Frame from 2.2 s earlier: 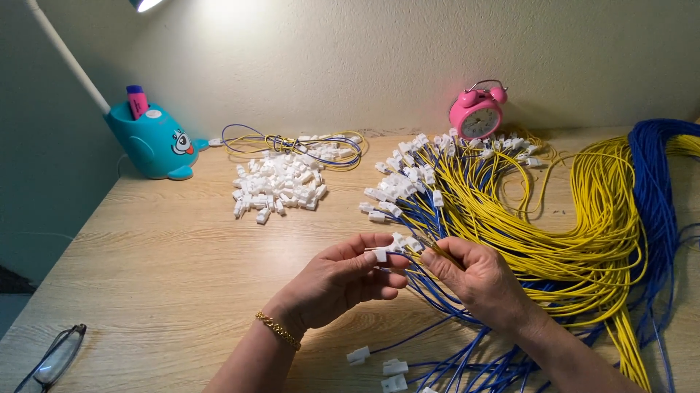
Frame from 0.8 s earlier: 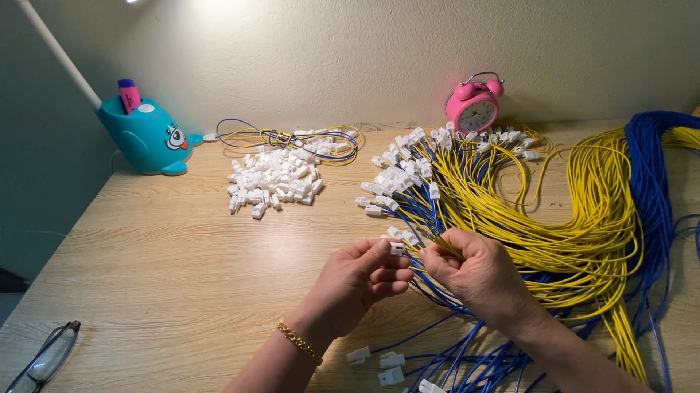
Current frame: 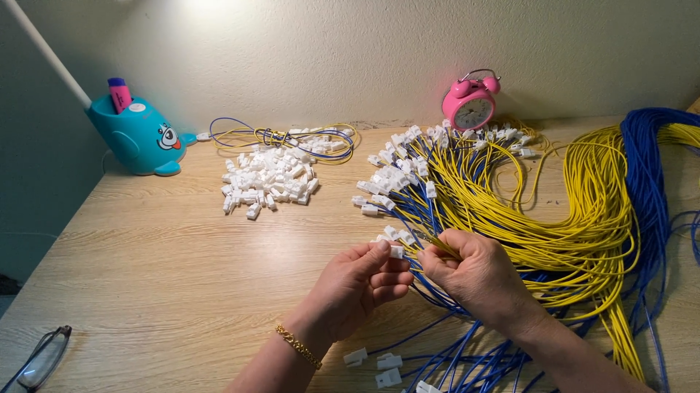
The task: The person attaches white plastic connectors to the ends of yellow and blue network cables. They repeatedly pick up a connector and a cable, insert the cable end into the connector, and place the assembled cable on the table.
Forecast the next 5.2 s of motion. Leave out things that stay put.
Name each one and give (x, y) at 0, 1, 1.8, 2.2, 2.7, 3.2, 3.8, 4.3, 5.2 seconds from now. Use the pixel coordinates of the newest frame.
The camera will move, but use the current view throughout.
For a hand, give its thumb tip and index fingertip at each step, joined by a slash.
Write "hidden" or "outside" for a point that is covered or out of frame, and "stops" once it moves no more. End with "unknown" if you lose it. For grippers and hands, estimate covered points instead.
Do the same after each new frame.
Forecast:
white connector on blue cable: (396, 252) (407, 260) (391, 249) (391, 251) (393, 254) (379, 264) (379, 264) (379, 264) hidden
white connector on blue cable: (354, 357) (354, 357) (354, 357) (354, 357) (354, 357) (354, 357) (354, 357) (354, 357) (385, 254)
small bunch of yellow cables: (442, 247) (439, 253) (419, 251) (414, 260) (428, 251) (435, 237) (429, 245) (436, 245) (439, 248)
left hand: (389, 246)/(396, 254) (400, 251)/(408, 265) (383, 240)/(389, 252) (384, 239)/(390, 256) (388, 243)/(392, 260) (371, 230)/(379, 231) (395, 248)/(391, 252) (359, 378)/(367, 326) (376, 250)/(384, 246)
right hand: (427, 254)/(457, 269) (420, 258)/(453, 274) (413, 259)/(407, 257) (404, 273)/(402, 252) (417, 256)/(411, 257) (427, 242)/(419, 244) (419, 249)/(420, 256) (418, 255)/(418, 252) (421, 255)/(444, 275)

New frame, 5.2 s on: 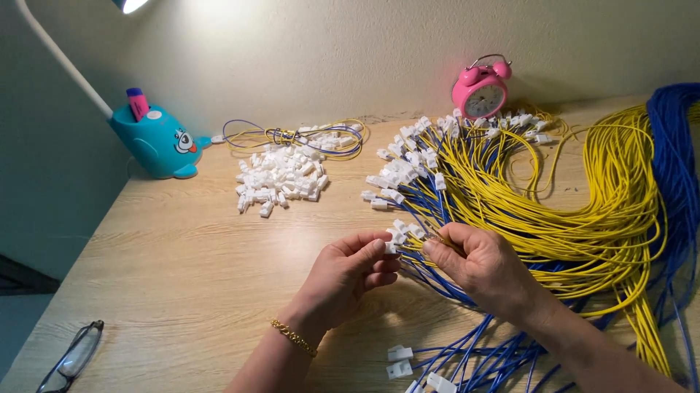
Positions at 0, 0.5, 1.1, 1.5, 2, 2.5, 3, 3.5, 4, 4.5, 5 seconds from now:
white connector on blue cable: (390, 248) (393, 248) (395, 250) (397, 250) (401, 254) (405, 259) (407, 259) (386, 251) hidden hidden hidden
small bunch of yellow cables: (444, 240) (451, 242) (452, 244) (449, 247) (449, 245) (444, 249) (442, 250) (436, 237) (423, 247) (439, 240) (447, 237)
left hand: (382, 244)/(390, 239) (386, 244)/(395, 240) (387, 247)/(395, 242) (389, 246)/(396, 242) (393, 250)/(401, 246) (398, 254)/(403, 251) (399, 256)/(405, 252) (377, 245)/(381, 234) (406, 246)/(406, 252) (392, 245)/(393, 255) (418, 375)/(410, 373)
right hand: (426, 247)/(450, 268) (431, 246)/(460, 266) (431, 247)/(464, 263) (430, 251)/(462, 267) (430, 249)/(463, 265) (426, 254)/(461, 271) (422, 255)/(447, 274) (423, 244)/(414, 247) (412, 254)/(407, 268) (424, 244)/(419, 244) (424, 238)/(437, 254)

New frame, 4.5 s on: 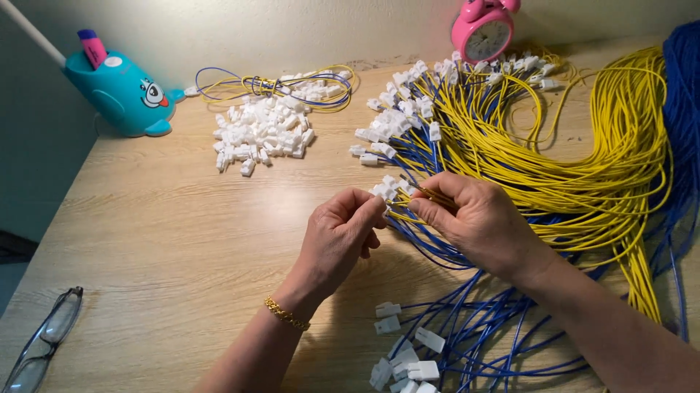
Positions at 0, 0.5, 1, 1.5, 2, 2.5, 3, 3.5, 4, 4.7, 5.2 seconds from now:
small bunch of yellow cables: (435, 196) (443, 192) (441, 194) (431, 198) (432, 204) (448, 192) (449, 196) (448, 197) (446, 203) stops
left hand: (384, 203)/(385, 214) (410, 334)/(402, 332) (424, 346)/(396, 342) (397, 260)/(394, 271) (375, 219)/(383, 202) (374, 207)/(389, 199) (367, 202)/(379, 195) (382, 211)/(387, 193) (390, 218)/(396, 202) (395, 222)/(397, 204) (392, 218)/(394, 199)
right hand: (419, 201)/(413, 201) (419, 194)/(433, 211) (419, 199)/(431, 214) (415, 207)/(412, 220) (418, 212)/(428, 231) (428, 202)/(428, 214) (425, 208)/(438, 224) (425, 210)/(441, 225) (419, 218)/(424, 226) (420, 219)/(426, 228) (419, 216)/(432, 228)

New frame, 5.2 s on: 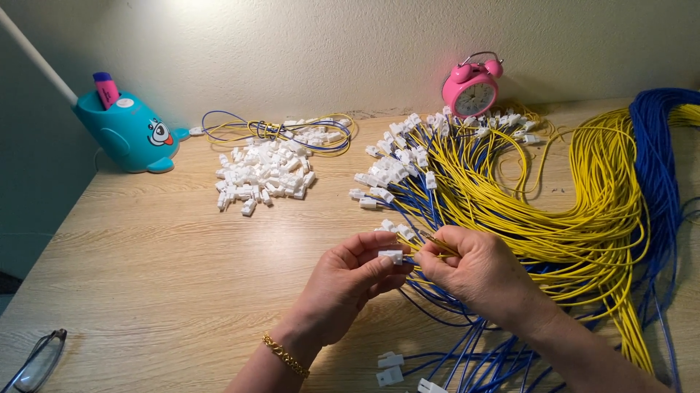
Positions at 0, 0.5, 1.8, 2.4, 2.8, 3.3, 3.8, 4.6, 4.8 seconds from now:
white connector on blue cable: (390, 258) (391, 254) (390, 243) (384, 260) (380, 271) (375, 285) (375, 285) hidden hidden
white connector on blue cable: (390, 360) (390, 360) (390, 360) (390, 360) (390, 360) (390, 360) (389, 353) (400, 270) (394, 271)
small bunch of yellow cables: (442, 246) (440, 249) (415, 251) (412, 243) (424, 242) (428, 241) (431, 243) (442, 248) (454, 252)
left hand: (392, 260)/(393, 241) (396, 263)/(393, 244) (392, 249)/(392, 236) (385, 244)/(392, 247) (379, 244)/(375, 238) outside/(430, 367) (389, 365)/(394, 351) (395, 271)/(393, 261) (394, 273)/(391, 259)
right hand: (417, 259)/(430, 270) (417, 260)/(427, 272) (410, 263)/(404, 257) (420, 250)/(401, 246) (418, 251)/(414, 254) (416, 247)/(414, 255) (414, 248)/(412, 255) (421, 264)/(429, 274) (431, 272)/(437, 279)

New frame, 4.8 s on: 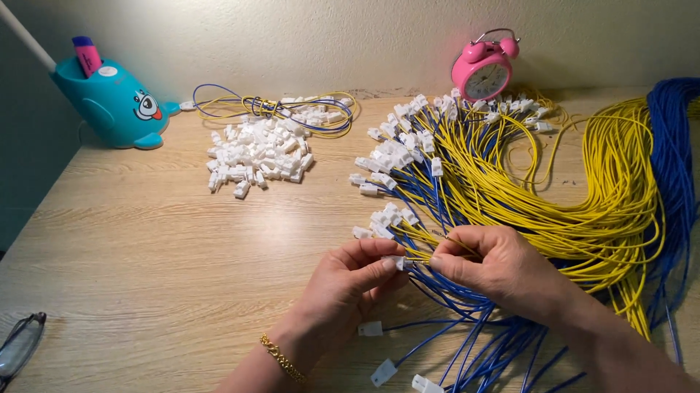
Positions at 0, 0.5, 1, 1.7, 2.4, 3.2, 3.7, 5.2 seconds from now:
white connector on blue cable: (370, 329) (370, 329) (370, 329) (370, 329) (370, 329) (383, 272) (389, 277) (404, 287)
small bunch of yellow cables: (459, 245) (453, 248) (443, 255) (437, 253) (427, 257) (420, 273) (421, 273) (420, 285)
left hand: (395, 264)/(393, 250) (397, 266)/(391, 248) (403, 276)/(397, 260) (403, 269)/(402, 256) (375, 303)/(380, 278) (389, 284)/(383, 269) (390, 286)/(387, 271) (402, 294)/(399, 283)
right hand: (434, 264)/(441, 272) (427, 265)/(435, 274) (419, 266)/(428, 279) (422, 264)/(426, 276) (432, 262)/(426, 281) (426, 281)/(426, 284) (428, 277)/(435, 291) (423, 290)/(432, 302)

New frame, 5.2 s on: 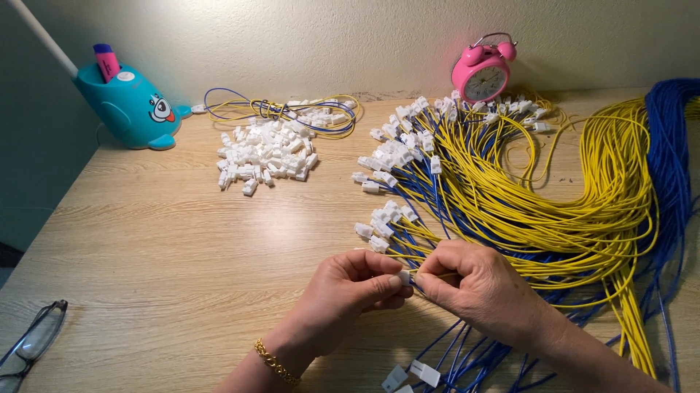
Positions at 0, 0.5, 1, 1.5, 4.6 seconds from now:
white connector on blue cable: (402, 278) (402, 274) (394, 266) hidden hidden
small bunch of yellow cables: (417, 274) (414, 272) (414, 258) hidden hidden
bundle of yellow and blue cables with connectors: (405, 239) (405, 239) (405, 239) (406, 246) (409, 187)
left hand: (399, 282)/(397, 273) (399, 278)/(399, 268) (395, 270)/(394, 263) (386, 268)/(387, 261) unknown
right hand: (420, 279)/(428, 290) (413, 279)/(412, 282) (421, 263)/(414, 260) (415, 290)/(409, 229) (456, 310)/(456, 383)

